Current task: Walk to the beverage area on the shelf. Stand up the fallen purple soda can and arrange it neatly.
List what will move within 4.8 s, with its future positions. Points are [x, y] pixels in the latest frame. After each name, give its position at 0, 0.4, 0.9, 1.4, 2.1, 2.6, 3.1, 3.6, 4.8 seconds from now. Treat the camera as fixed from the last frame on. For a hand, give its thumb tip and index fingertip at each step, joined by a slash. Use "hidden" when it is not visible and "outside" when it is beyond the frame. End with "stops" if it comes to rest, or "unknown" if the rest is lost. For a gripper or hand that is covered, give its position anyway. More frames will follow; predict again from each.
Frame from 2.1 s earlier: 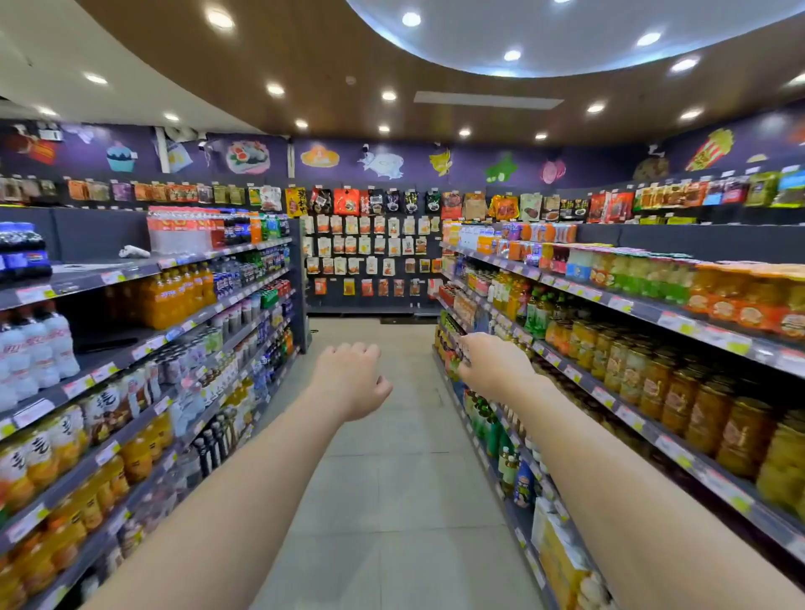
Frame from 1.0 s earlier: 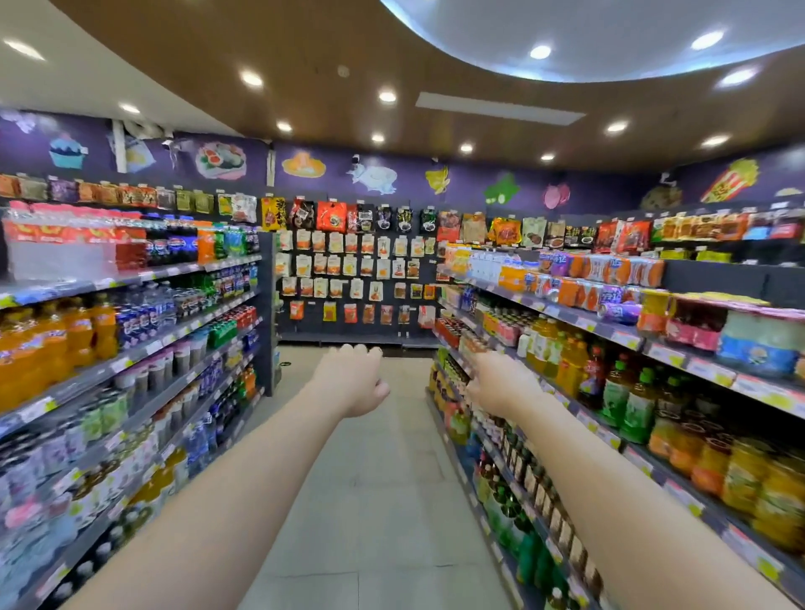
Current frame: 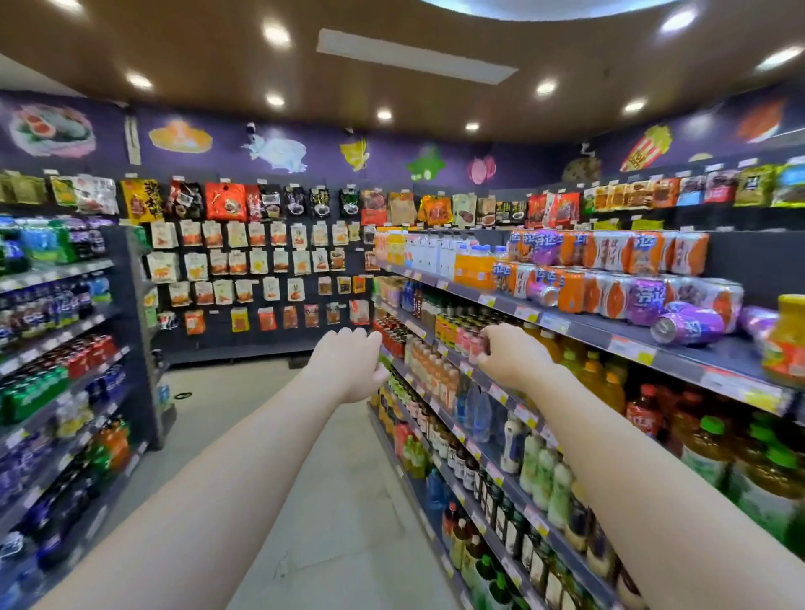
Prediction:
left hand: [384, 361]/[372, 348] [395, 328]/[389, 319] [421, 303]/[420, 295] [464, 297]/[464, 293] [512, 282]/[513, 278] [509, 275]/[513, 269] [503, 270]/[506, 265] [503, 268]/[508, 262] [517, 269]/[523, 261]
right hand: [479, 351]/[484, 349] [470, 319]/[477, 309] [484, 301]/[496, 291] [530, 299]/[543, 293] [551, 278]/[565, 263] [533, 277]/[543, 265] [522, 284]/[533, 277] [525, 298]/[538, 290] [528, 278]/[548, 278]

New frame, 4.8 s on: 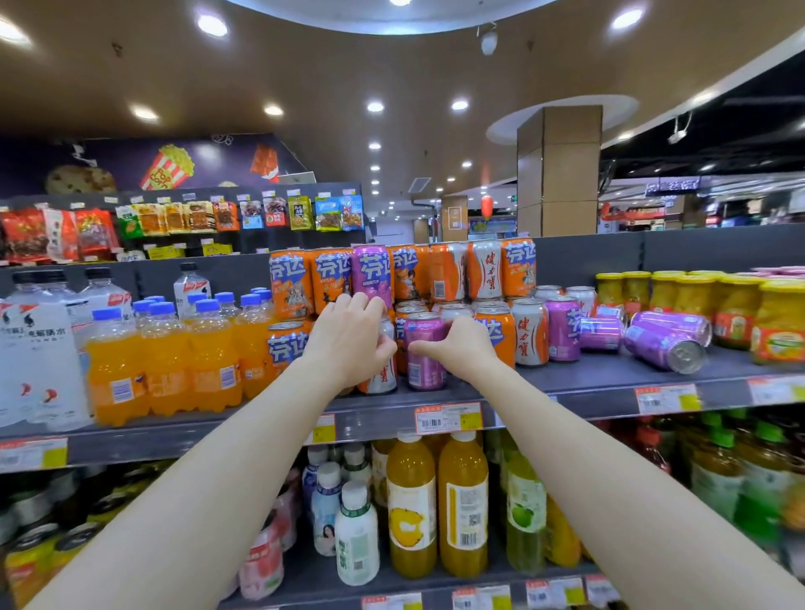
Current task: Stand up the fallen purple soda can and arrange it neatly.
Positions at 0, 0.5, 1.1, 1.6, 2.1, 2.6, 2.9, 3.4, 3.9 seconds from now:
purple Fanta can: [663, 347] [663, 347] [649, 337] [649, 339] [655, 325] [612, 335] [589, 337] [577, 338] [585, 337]
purple Fanta can: [600, 333] [600, 333] [600, 333] [600, 333] [600, 333] [600, 333] [595, 332] [589, 332] [624, 341]
left hand: [388, 331]/[380, 312] [444, 320]/[433, 300] [573, 332]/[555, 316] [630, 345]/[619, 324] [680, 345]/[644, 313] [636, 334]/[598, 315] [613, 335]/[569, 310] [596, 334]/[555, 313] [599, 335]/[558, 314]
right hand: [408, 343]/[432, 333] [494, 309]/[501, 282] [644, 337]/[661, 322] [653, 364]/[669, 337] [659, 326]/[665, 298] [639, 320]/[629, 303] [616, 346]/[612, 319] [594, 344]/[604, 325] [632, 357]/[614, 325]

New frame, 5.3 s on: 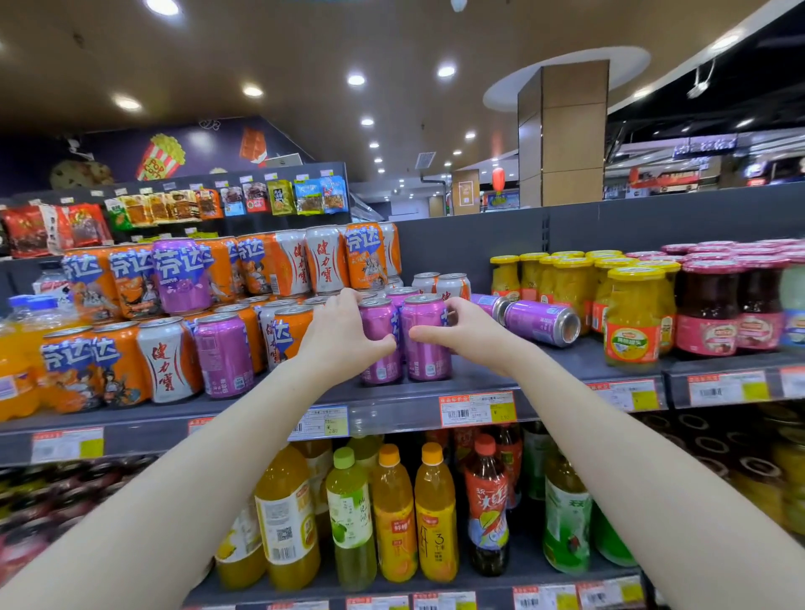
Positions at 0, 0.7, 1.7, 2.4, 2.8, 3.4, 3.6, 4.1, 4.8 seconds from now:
purple Fanta can: [541, 322] [523, 317] [505, 324] [479, 324] [462, 320] [452, 314] stops
purple Fanta can: [489, 308] [489, 308] [489, 308] [489, 308] [489, 308] [487, 306] [499, 307] [500, 311] [500, 326]
left hand: [395, 337]/[360, 299] [450, 320]/[442, 289] [450, 299]/[438, 284] [485, 311]/[469, 284] [465, 307]/[459, 280] [466, 267]/[454, 247] [446, 274]/[451, 256] [451, 290]/[463, 269] [454, 287]/[459, 268]
right hand: [410, 332]/[425, 316] [518, 333]/[535, 304] [481, 341]/[492, 311] [495, 316]/[476, 303] [495, 300]/[493, 282] [480, 324]/[489, 307] [486, 318]/[502, 308] [497, 307]/[494, 297] [475, 342]/[472, 313]

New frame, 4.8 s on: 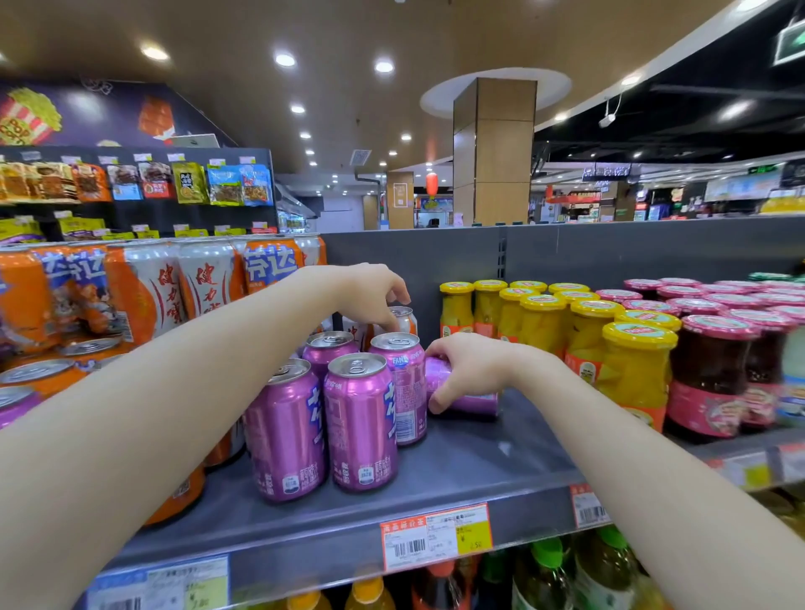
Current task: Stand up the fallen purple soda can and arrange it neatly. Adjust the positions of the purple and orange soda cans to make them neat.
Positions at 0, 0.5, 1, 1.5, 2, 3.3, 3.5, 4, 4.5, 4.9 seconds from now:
purple Fanta can: [13, 405] [13, 405] [13, 405] [13, 405] [13, 405] [13, 405] [13, 405] [13, 405] outside outside
purple Fanta can: [284, 429] [284, 429] [284, 429] [285, 423] [288, 418] [372, 423] stops
purple Fanta can: [360, 420] [360, 420] [360, 420] [360, 420] [377, 412] [488, 394] stops
purple Fanta can: [460, 387] [450, 361] [445, 374] [444, 370] stops
orange Fanta can: [176, 494] [176, 494] [176, 494] [176, 494] [176, 494] [176, 494] [176, 494] [37, 492] outside [56, 489]
left hand: [400, 329]/[406, 301] [408, 320]/[405, 302] [409, 335]/[396, 319] [320, 362]/[302, 336] [322, 427]/[272, 353] [105, 465]/[81, 447] outside outside outside/[37, 376] [23, 455]/[65, 363]
right hand: [427, 407]/[422, 361] [428, 356]/[447, 318] [427, 375]/[443, 327] [382, 375]/[411, 344] [350, 438]/[403, 386] [216, 469]/[229, 435] [104, 485]/[199, 409] [45, 493]/[132, 434] [5, 509]/[88, 442] [44, 498]/[125, 431]

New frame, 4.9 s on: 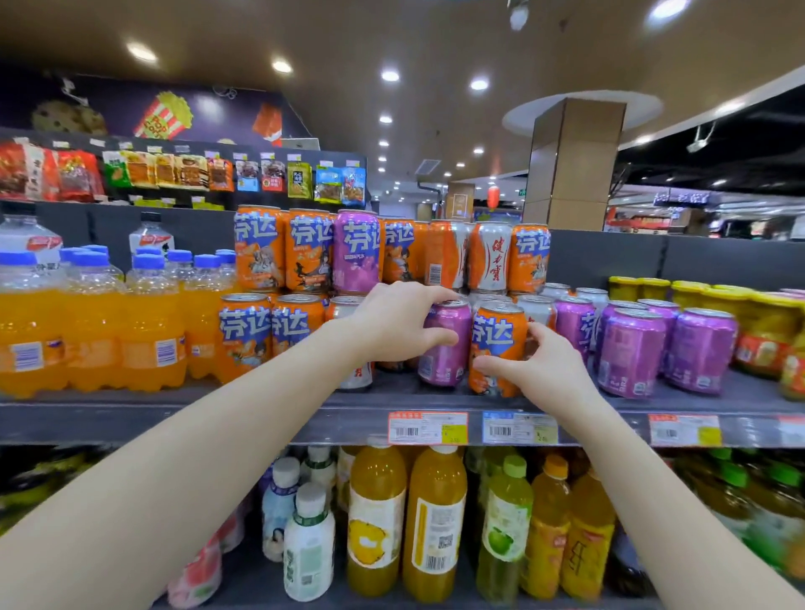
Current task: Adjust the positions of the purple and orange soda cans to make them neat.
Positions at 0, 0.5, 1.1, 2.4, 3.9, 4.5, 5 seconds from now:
purple Fanta can: [445, 343] [503, 350] [512, 349] stops
purple Fanta can: [357, 252] [357, 252] [357, 252] [356, 252] [713, 348] [701, 351] [688, 355]
orange Fanta can: [498, 348] [565, 336] [481, 327] [401, 346] stops
left hand: [460, 332]/[458, 286] [521, 335]/[506, 295] [390, 303]/[391, 279] [371, 335]/[343, 294] [393, 333]/[356, 301] [384, 335]/[352, 297] [382, 338]/[351, 297]
right hand: [473, 357]/[498, 330] [539, 342]/[563, 322] [461, 337]/[485, 303] [325, 255]/[369, 248] [689, 352]/[719, 322] [664, 353]/[708, 335] [659, 364]/[710, 339]

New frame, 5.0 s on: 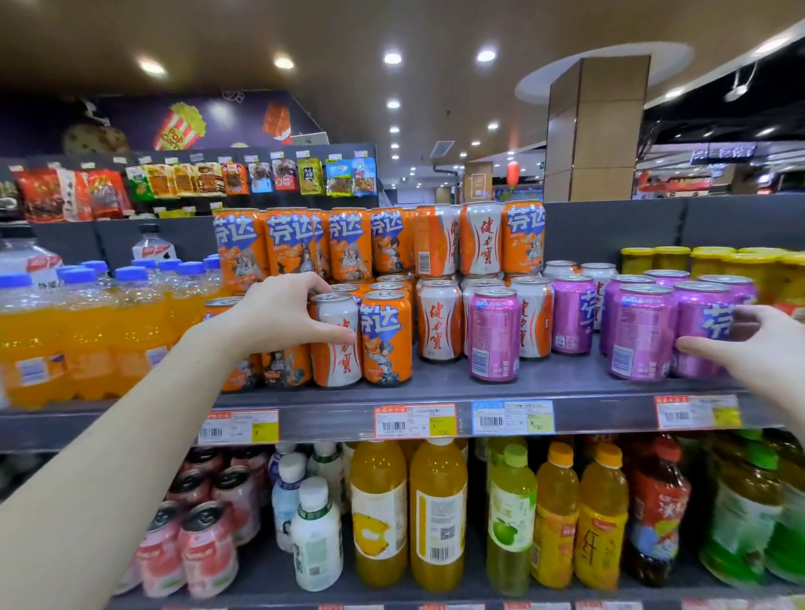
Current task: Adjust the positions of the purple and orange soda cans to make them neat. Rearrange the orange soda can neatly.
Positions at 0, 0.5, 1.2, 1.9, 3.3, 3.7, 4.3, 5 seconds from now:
purple Fanta can: [494, 335] [494, 335] [525, 331] [641, 267] [757, 326] [750, 338] stops
white and orange Jianlibao can: [336, 340] [331, 302] [472, 311] [514, 335] [548, 329] stops
white and orange Jianlibao can: [599, 284] [599, 284] [599, 284] [599, 284] [599, 284] [599, 284] [593, 276] [627, 228]
left hand: [361, 333]/[334, 292] [354, 301]/[330, 257] [504, 309]/[474, 255] [535, 323]/[496, 279] [678, 349]/[623, 310] [650, 292]/[609, 263] [590, 238]/[580, 225] [582, 250]/[574, 226]
right hand: [664, 341]/[725, 310] [681, 283]/[699, 260] [492, 337]/[525, 319] [603, 278]/[622, 258] [723, 339]/[744, 313] [714, 250]/[720, 219] [584, 288]/[611, 278] [622, 232]/[630, 196]

